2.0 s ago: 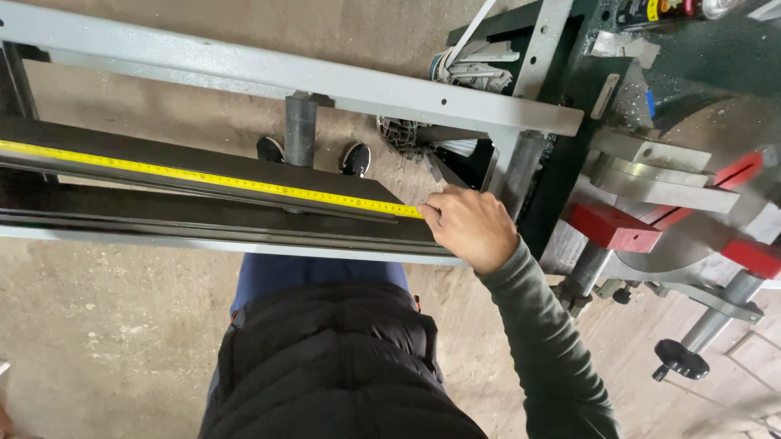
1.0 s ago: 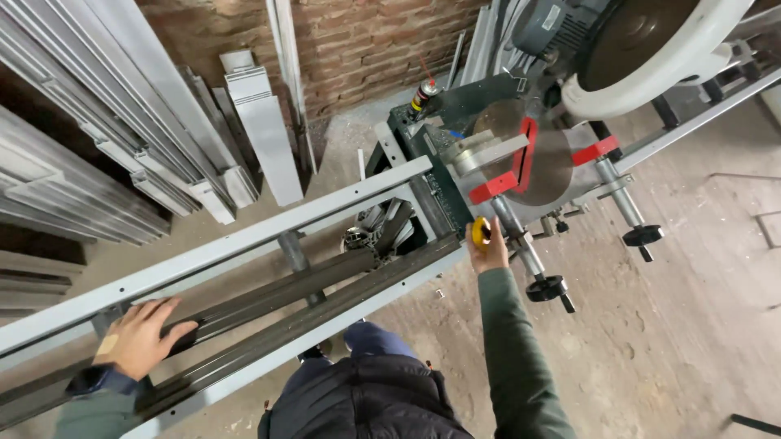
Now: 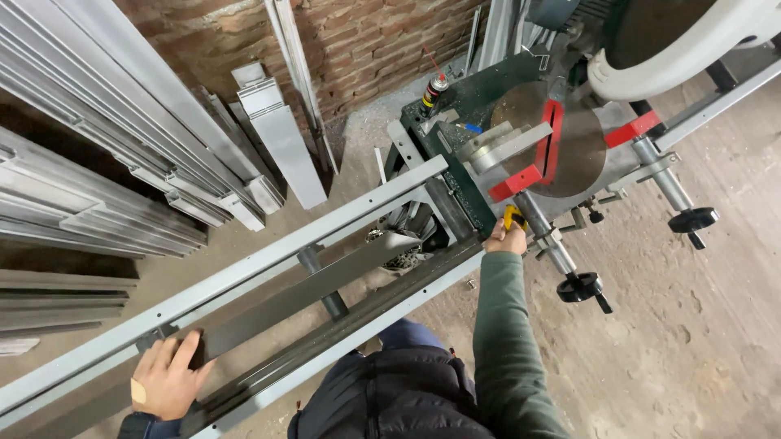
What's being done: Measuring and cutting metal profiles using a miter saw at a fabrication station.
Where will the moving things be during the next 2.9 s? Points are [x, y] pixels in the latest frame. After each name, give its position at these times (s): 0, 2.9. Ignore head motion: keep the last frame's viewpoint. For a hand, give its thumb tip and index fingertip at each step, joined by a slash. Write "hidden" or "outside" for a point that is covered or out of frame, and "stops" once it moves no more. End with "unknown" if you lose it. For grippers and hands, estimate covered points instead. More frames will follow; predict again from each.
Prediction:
dark mitered metal profile: [220, 339] [258, 428]
left hand: [209, 359]/[196, 330] outside

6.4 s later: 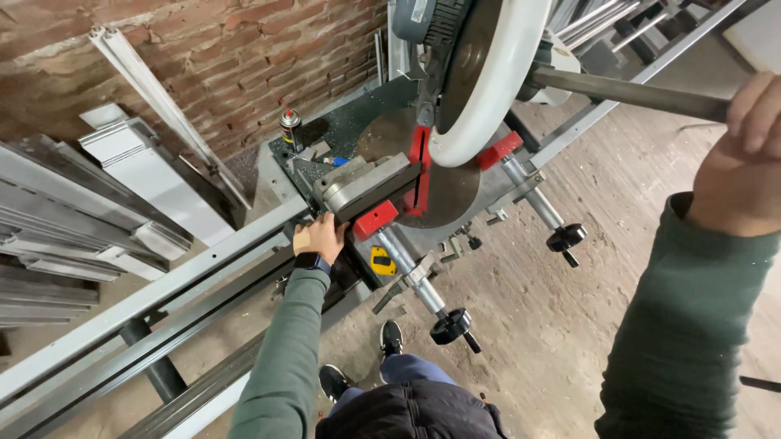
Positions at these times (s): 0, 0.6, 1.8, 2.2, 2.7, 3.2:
dark mitered metal profile: [220, 296] [211, 304] [202, 311] stops
miter saw head with white guard and lever: hidden [392, 90] [261, 127] [321, 125] [406, 102] [366, 109]

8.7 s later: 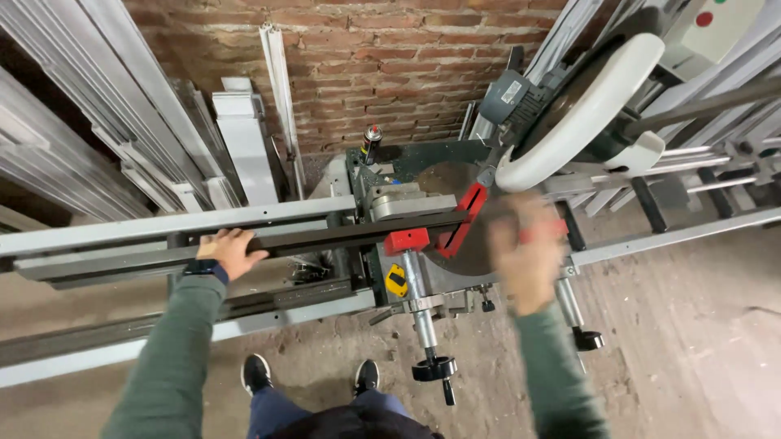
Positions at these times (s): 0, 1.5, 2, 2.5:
yellow tape measure: [397, 280] hidden outside [76, 255]
dark mitered metal profile: [269, 244] [50, 283] [19, 298] [19, 298]
left hand: [268, 249]/[256, 227] outside outside outside

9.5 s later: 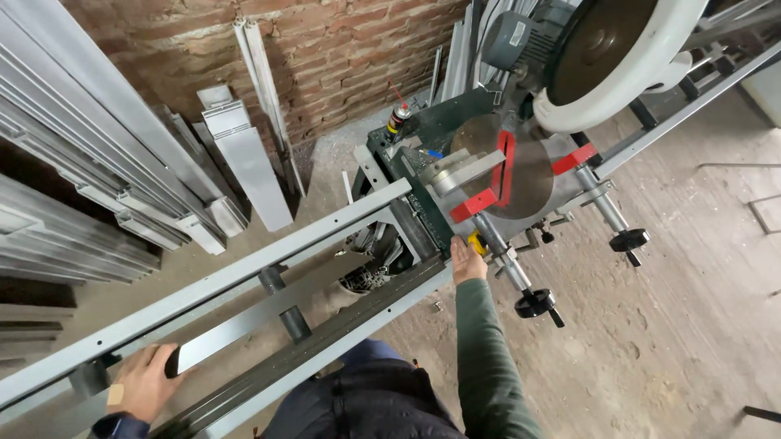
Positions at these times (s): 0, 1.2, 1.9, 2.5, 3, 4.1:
yellow tape measure: [476, 244] [490, 266] stops
dark mitered metal profile: [201, 348] [178, 379] [169, 398] [166, 397] [160, 377] [180, 389]
left hand: [192, 369]/[173, 347] [75, 419]/[75, 391] [79, 433]/[67, 398] [64, 433]/[53, 400] [63, 430]/[52, 393] [48, 425]/[52, 392]
right hand: [473, 243]/[465, 236] [403, 303]/[399, 284] [413, 324]/[394, 314] [404, 320]/[403, 315] [409, 298]/[407, 299] [412, 331]/[406, 324]

